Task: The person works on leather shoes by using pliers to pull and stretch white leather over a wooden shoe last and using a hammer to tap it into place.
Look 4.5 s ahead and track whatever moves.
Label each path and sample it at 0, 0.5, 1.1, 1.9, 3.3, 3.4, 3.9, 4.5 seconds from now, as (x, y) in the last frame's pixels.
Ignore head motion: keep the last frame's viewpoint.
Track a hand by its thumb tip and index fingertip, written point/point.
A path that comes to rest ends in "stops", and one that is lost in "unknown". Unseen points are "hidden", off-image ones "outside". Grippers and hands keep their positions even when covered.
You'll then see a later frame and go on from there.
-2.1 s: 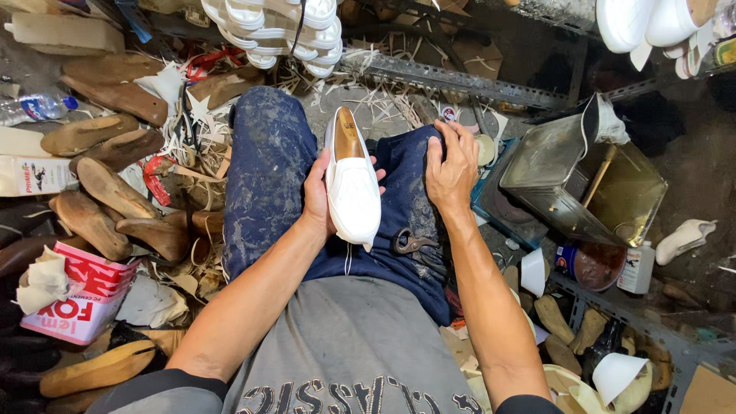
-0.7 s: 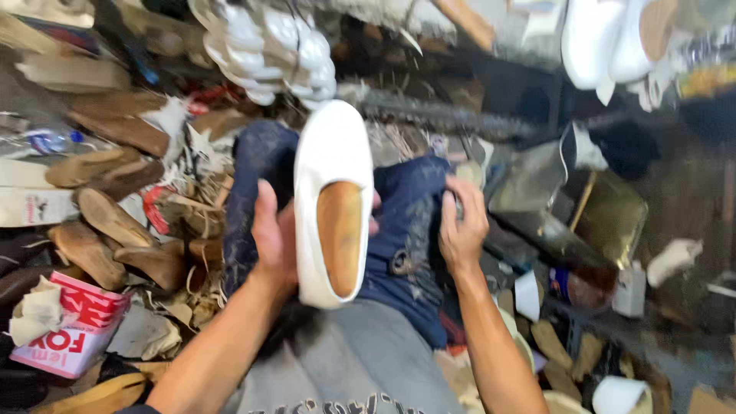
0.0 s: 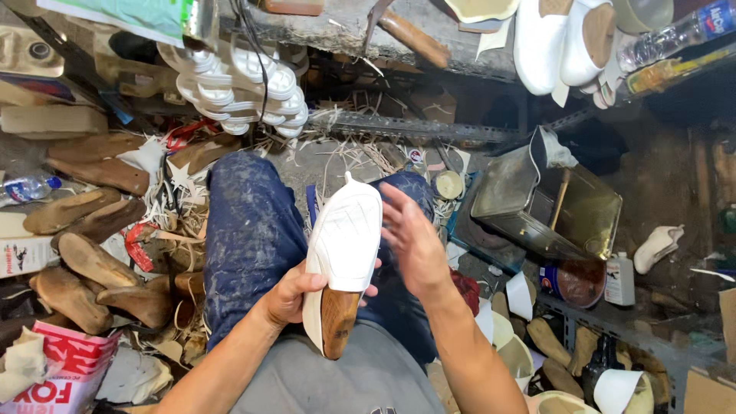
white leather shoe on wooden last: (342, 265) (332, 267) (356, 235) (342, 215) (351, 218) (356, 222) (355, 222) (351, 227)
black-handled metal pliers: hidden hidden (403, 304) (428, 296) (446, 260) (423, 272) (419, 248) (424, 257)
left hand: (326, 287)/(354, 258) (318, 288)/(339, 269) (362, 282)/(323, 207) (384, 229)/(379, 187) (371, 231)/(379, 195) (376, 236)/(385, 198) (377, 238)/(386, 201) (386, 231)/(394, 207)
right hand: (408, 213)/(388, 195) (364, 216)/(366, 189) (400, 318)/(401, 313) (418, 296)/(405, 290) (454, 274)/(445, 257) (434, 282)/(421, 269) (426, 263)/(416, 267) (444, 278)/(424, 254)

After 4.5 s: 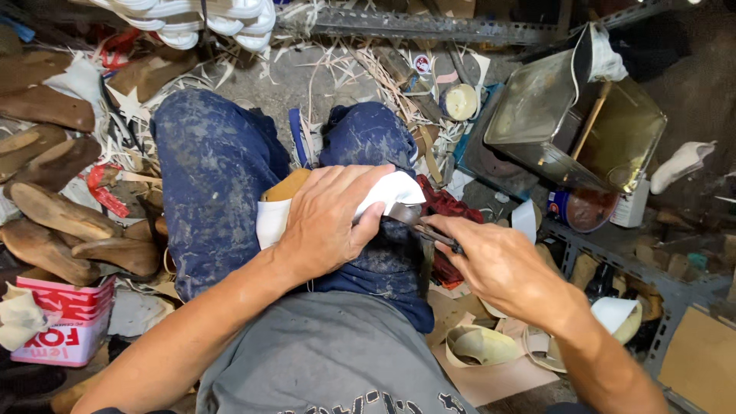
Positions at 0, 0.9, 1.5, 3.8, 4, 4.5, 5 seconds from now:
white leather shoe on wooden last: (338, 207) (334, 203) (341, 211) hidden hidden hidden (299, 198)
black-handled metal pliers: (431, 232) (417, 232) (409, 256) hidden hidden hidden hidden
left hand: (383, 212)/(395, 176) (382, 206)/(385, 179) (387, 229)/(398, 199) unknown
right hand: (456, 258)/(432, 227) (427, 255)/(417, 233) (411, 277)/(407, 274) unknown

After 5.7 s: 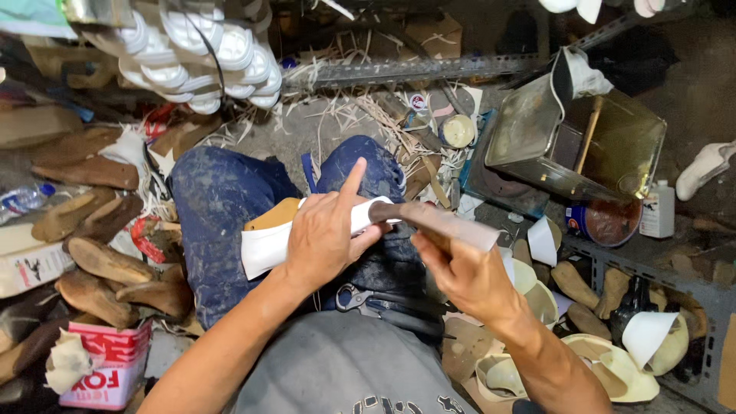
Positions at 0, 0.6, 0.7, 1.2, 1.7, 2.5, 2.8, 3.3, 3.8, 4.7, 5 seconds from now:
white leather shoe on wooden last: (316, 232) (320, 224) (317, 225) (318, 223) (316, 222) (310, 217) (310, 214) (303, 225) (308, 232) (311, 241) (328, 254)
wooden-handled cobbler's hammer: (440, 230) (449, 231) (448, 245) (442, 247) (473, 221) (451, 208) (502, 240) (446, 209) (466, 236) (476, 218) (499, 222)
left hand: (380, 232)/(361, 165) (380, 221)/(358, 150) (381, 218)/(358, 146) (376, 219)/(356, 148) (371, 250)/(348, 175) (359, 247)/(346, 173) (359, 245)/(341, 172) (355, 247)/(337, 178) (381, 235)/(352, 206) (374, 264)/(348, 214) (307, 289)/(304, 263)
right hand: (413, 233)/(413, 214) (432, 249)/(424, 243) (420, 244)/(424, 252) (389, 244)/(392, 240) (453, 228)/(437, 238) (438, 230)/(425, 215) (459, 254)/(455, 255) (390, 219)/(387, 211) (444, 245)/(437, 263) (453, 222)/(445, 259) (487, 227)/(473, 237)

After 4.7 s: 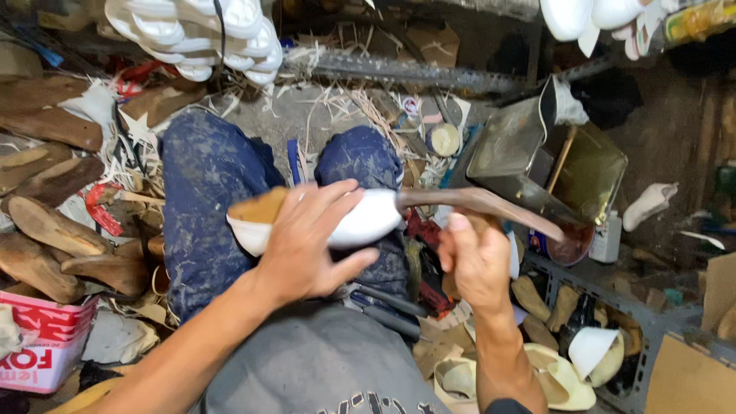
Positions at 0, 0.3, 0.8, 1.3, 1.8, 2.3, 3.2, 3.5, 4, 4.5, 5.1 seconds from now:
white leather shoe on wooden last: (314, 220) (327, 235) (304, 198) (298, 197) (297, 198) (306, 202) (306, 200) (275, 183) (299, 192) (299, 185) (304, 187)
wooden-handled cobbler's hammer: (475, 216) (493, 224) (449, 247) (415, 221) (392, 214) (424, 255) outside outside outside stops
left hand: (375, 250)/(355, 196) (301, 269)/(302, 242) (291, 227)/(281, 204) (295, 230)/(286, 207) (297, 233)/(286, 208) (300, 230)/(287, 206) (313, 247)/(306, 212) (246, 204)/(282, 171) (256, 173)/(309, 165) (257, 169)/(315, 164) (268, 168)/(322, 169)
right hand: (454, 218)/(442, 253) (483, 227)/(468, 235) (421, 240)/(412, 226) (392, 221)/(384, 203) (374, 216)/(373, 199) (392, 243)/(388, 222) outside outside (372, 151)/(375, 139) stops

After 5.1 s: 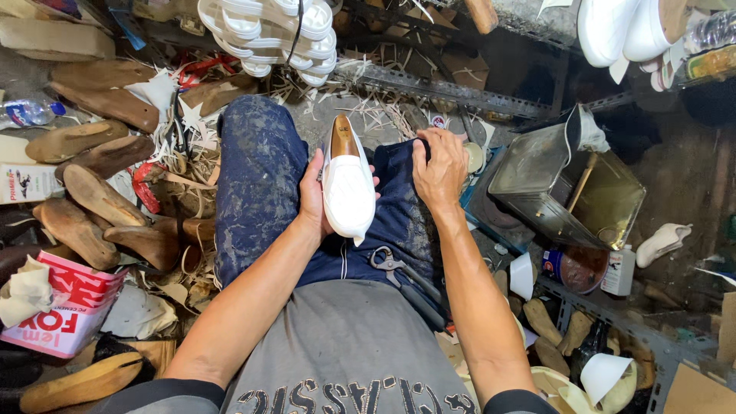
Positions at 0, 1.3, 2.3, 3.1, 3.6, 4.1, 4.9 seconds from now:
white leather shoe on wooden last: (347, 178) (375, 158) (371, 151) (431, 170) (442, 188) (436, 182) (427, 189)
black-handled metal pliers: (406, 282) (422, 287) (404, 190) (489, 232) (505, 260) (506, 252) (500, 269)
left hand: (319, 156)/(364, 165) (379, 160)/(374, 114) (350, 158)/(366, 132) (439, 210)/(455, 170) (464, 234)/(487, 196) (459, 223)/(480, 184) (458, 238)/(481, 203)
right hand: (416, 146)/(417, 140) (436, 299)/(420, 292) (410, 213)/(387, 212) (509, 261)/(479, 217) (532, 290)/(501, 242) (528, 287)/(501, 247) (528, 302)/(513, 269)

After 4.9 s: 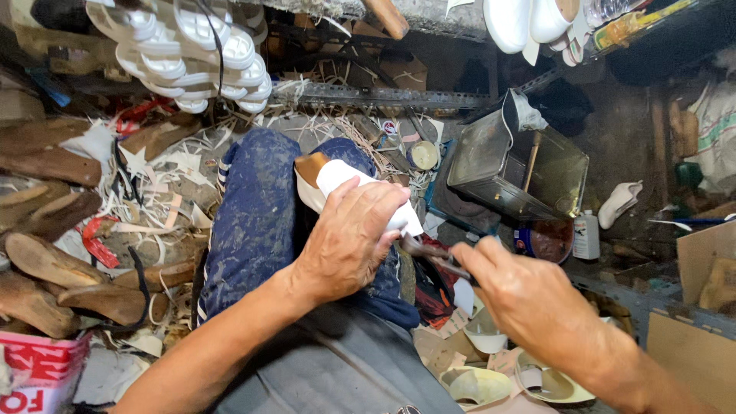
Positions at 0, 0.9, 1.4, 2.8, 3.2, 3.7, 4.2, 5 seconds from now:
white leather shoe on wooden last: (357, 198) (275, 147) (298, 160) (329, 177) (349, 198) (325, 178) (354, 188) (329, 157)
black-handled metal pliers: (443, 261) (369, 247) (410, 233) (368, 263) (395, 290) (364, 266) (429, 288) (381, 234)
left hand: (396, 239)/(409, 202) (258, 132)/(252, 81) (306, 184)/(284, 123) (331, 216)/(339, 174) (364, 246)/(369, 216) (333, 218)/(336, 182) (379, 230)/(368, 181) (328, 190)/(346, 162)
right hand: (478, 287)/(458, 259) (371, 272)/(377, 280) (404, 265)/(369, 247) (374, 293)/(321, 279) (405, 332)/(377, 326) (362, 294)/(355, 262) (444, 325)/(428, 264) (389, 270)/(364, 266)

